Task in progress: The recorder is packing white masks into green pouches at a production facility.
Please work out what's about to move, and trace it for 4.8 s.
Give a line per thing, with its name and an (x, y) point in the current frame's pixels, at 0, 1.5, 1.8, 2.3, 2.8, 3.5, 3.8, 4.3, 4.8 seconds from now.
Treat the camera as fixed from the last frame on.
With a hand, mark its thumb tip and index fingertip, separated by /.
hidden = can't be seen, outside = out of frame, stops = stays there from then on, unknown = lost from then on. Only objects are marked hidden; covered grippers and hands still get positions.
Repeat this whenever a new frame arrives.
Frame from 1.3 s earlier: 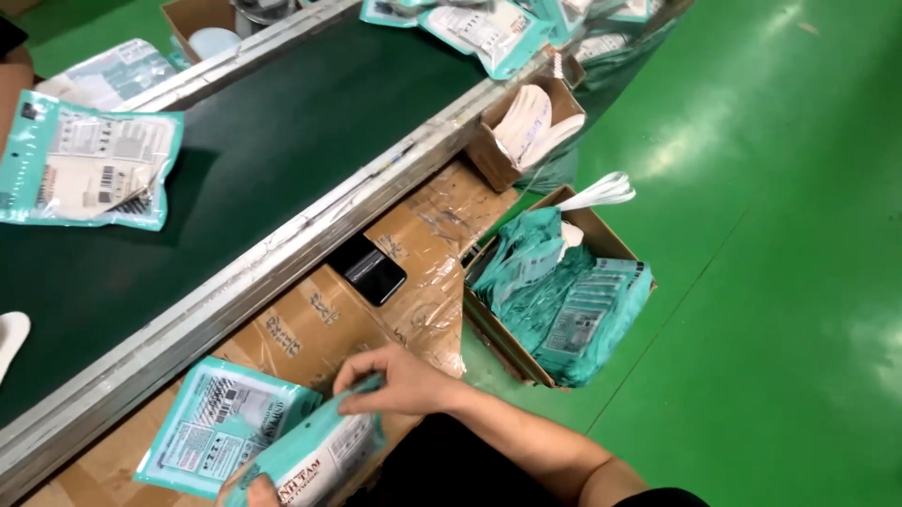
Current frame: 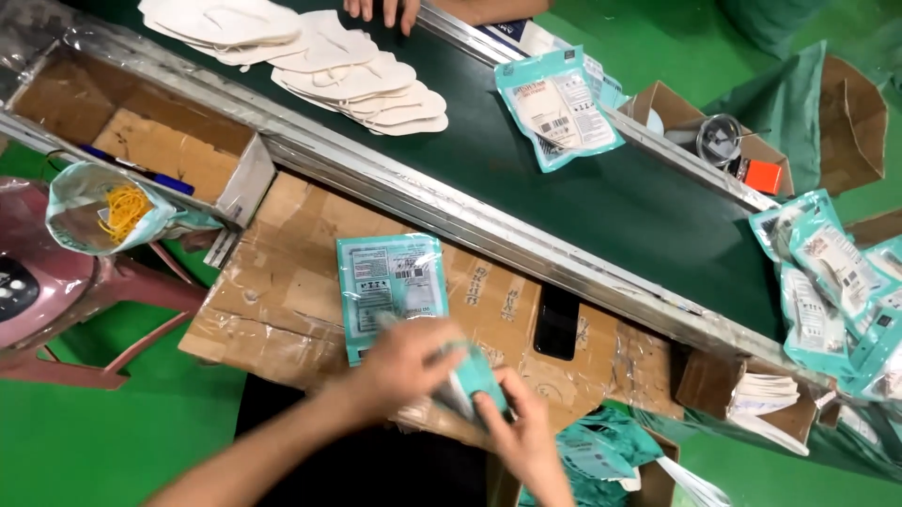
stack of white masks: (369, 93) (490, 356) (512, 352) (430, 361) (455, 355) (466, 300) (450, 305) hidden hidden
green printed pouch: (392, 290) (392, 290) (390, 287) (385, 292) (453, 285) (450, 295) (449, 306) (470, 370) (430, 399)
left hand: (461, 349)/(453, 338) (481, 379)/(474, 315) (414, 346)/(424, 331) (417, 330)/(412, 327) (438, 347)/(426, 333) (452, 357)/(453, 341) (482, 433)/(487, 441) (451, 356)/(453, 343) (421, 350)/(425, 344)
right hand: (487, 393)/(490, 387) (487, 386)/(523, 344) (525, 371)/(532, 356) (447, 348)/(453, 332) (475, 342)/(483, 335) (467, 357)/(461, 345) (480, 354)/(482, 344) (540, 368)/(559, 349) (522, 369)/(520, 374)

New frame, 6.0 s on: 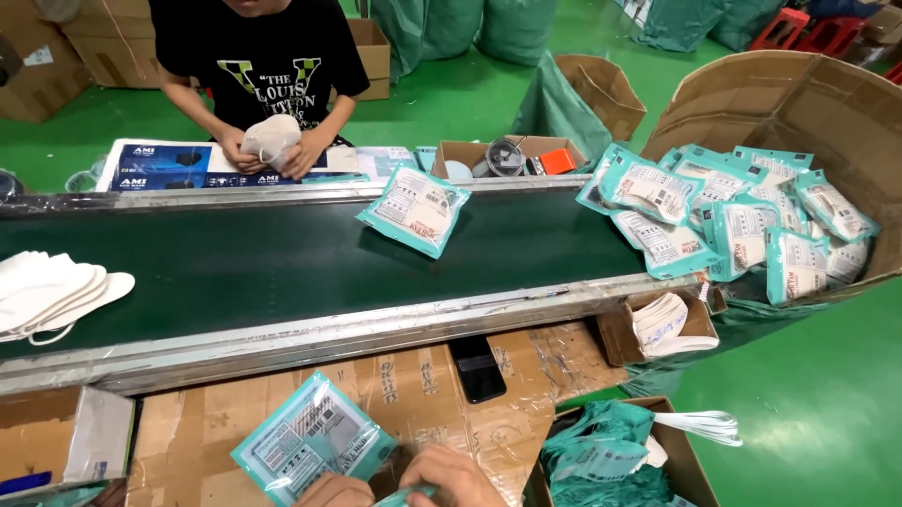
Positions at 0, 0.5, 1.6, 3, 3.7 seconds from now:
green printed pouch: (313, 444) (313, 444) (356, 415) (326, 410) (326, 410)
stack of white masks: (56, 293) (56, 293) (56, 293) (369, 418) (415, 411)
left hand: (374, 506)/(367, 504) (370, 502)/(370, 501) (368, 477)/(326, 432) (435, 470)/(398, 374) (440, 449)/(413, 407)
right hand: (410, 501)/(411, 489) outside/(405, 500) (407, 450)/(402, 413) (473, 441)/(472, 404) (474, 439)/(477, 407)

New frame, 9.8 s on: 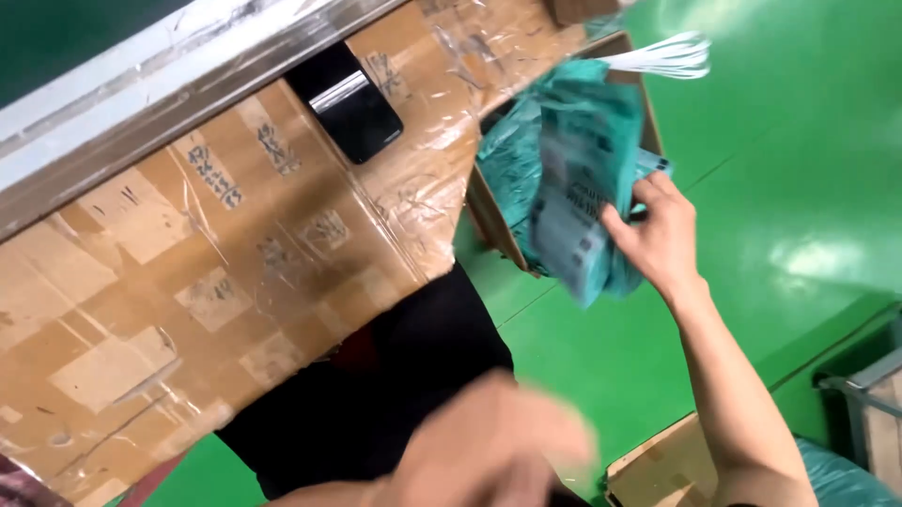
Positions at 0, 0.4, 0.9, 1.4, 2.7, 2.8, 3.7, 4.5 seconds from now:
bunch of empty green pouches: (589, 190) (270, 351) (181, 369) (178, 356) outside outside outside outside
stack of white masks: hidden hidden hidden hidden hidden hidden outside (139, 392)
right hand: (602, 206)/(616, 193) (314, 366)/(309, 343) (216, 432)/(187, 370) (359, 249)/(333, 215) outside outside outside (283, 319)/(246, 206)

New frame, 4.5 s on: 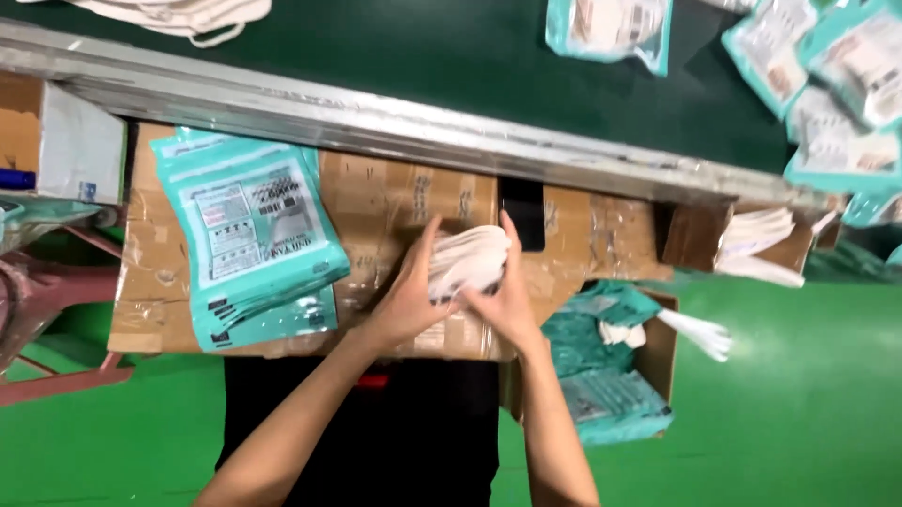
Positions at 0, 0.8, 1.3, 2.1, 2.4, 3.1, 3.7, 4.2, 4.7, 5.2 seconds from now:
stack of white masks: (468, 261) (684, 216) (335, 303) (440, 257) (458, 227) hidden hidden hidden hidden hidden
green printed pouch: (257, 225) (241, 223) (274, 234) (363, 192) (433, 216) (481, 324) (497, 332) (524, 276) stops
stack of white masks: (190, 14) (190, 14) (190, 14) (190, 14) (190, 14) (190, 14) (190, 14) (190, 14) outside (433, 296)
green printed pouch: hidden hidden hidden (275, 229) (275, 229) (275, 229) (275, 229) (238, 212) (191, 268) (191, 268)
left hand: (463, 307)/(432, 214) (280, 273)/(278, 257) (313, 269)/(307, 269) (416, 272)/(409, 253) (452, 293)/(451, 273) (456, 322)/(454, 297) (459, 325)/(449, 324) (390, 253)/(371, 221) (365, 288)/(351, 218) (424, 286)/(399, 229)
right hand: (459, 293)/(506, 218) (680, 226)/(675, 204) (385, 272)/(386, 251) (467, 279)/(473, 257) (483, 287)/(471, 278) (537, 314)/(542, 296) (546, 312)/(548, 303) (543, 220)/(604, 185) (363, 53)/(310, 17) (453, 306)/(489, 229)

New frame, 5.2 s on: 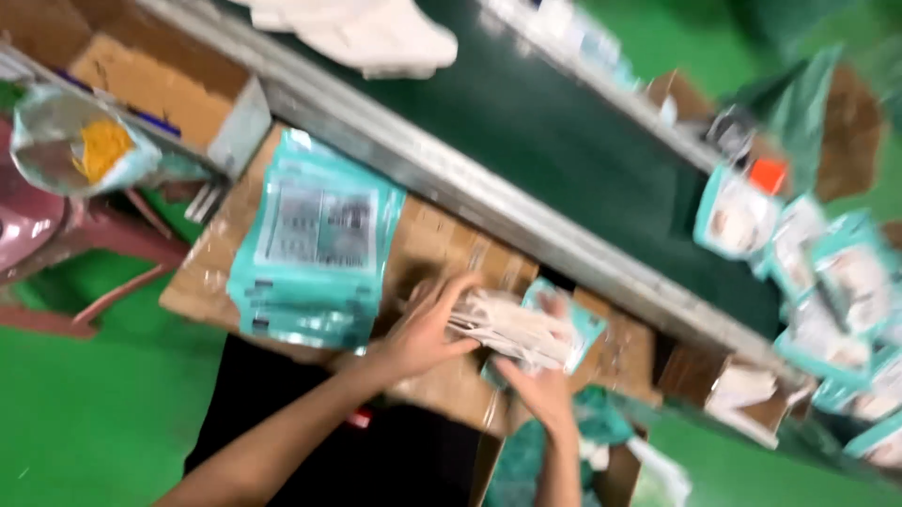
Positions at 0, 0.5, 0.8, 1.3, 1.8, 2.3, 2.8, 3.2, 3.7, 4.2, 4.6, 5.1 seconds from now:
stack of white masks: (510, 328) (478, 312) (511, 310) (346, 356) (446, 352) (476, 347) (516, 328) (526, 283) hidden hidden hidden hidden
green printed pouch: (318, 232) (318, 232) (318, 232) (321, 256) (424, 261) (482, 247) (472, 258) (502, 275) (558, 373) (544, 398) (550, 381) (584, 346)
stack of white masks: (366, 31) (366, 31) (366, 31) (366, 31) (366, 31) (366, 31) (366, 31) (366, 31) (366, 31) (366, 31) (366, 31) (448, 84)
left hand: (472, 326)/(468, 267) (460, 331)/(453, 267) (371, 315)/(387, 289) (354, 316)/(358, 282) (405, 306)/(422, 286) (442, 313)/(430, 274) (481, 326)/(473, 298) (484, 347)/(477, 323) (506, 365)/(514, 352) (491, 353)/(490, 347) (513, 377)/(516, 322) (544, 385)/(555, 334)
right hand: (505, 350)/(562, 289) (471, 339)/(489, 307) (525, 305)/(521, 292) (382, 314)/(373, 297) (464, 320)/(472, 313) (476, 328)/(506, 297) (511, 319)/(586, 306) (499, 349)/(495, 338) (530, 380)/(552, 358) (571, 368)/(570, 368) (574, 357)/(574, 353) (500, 167)/(477, 100)

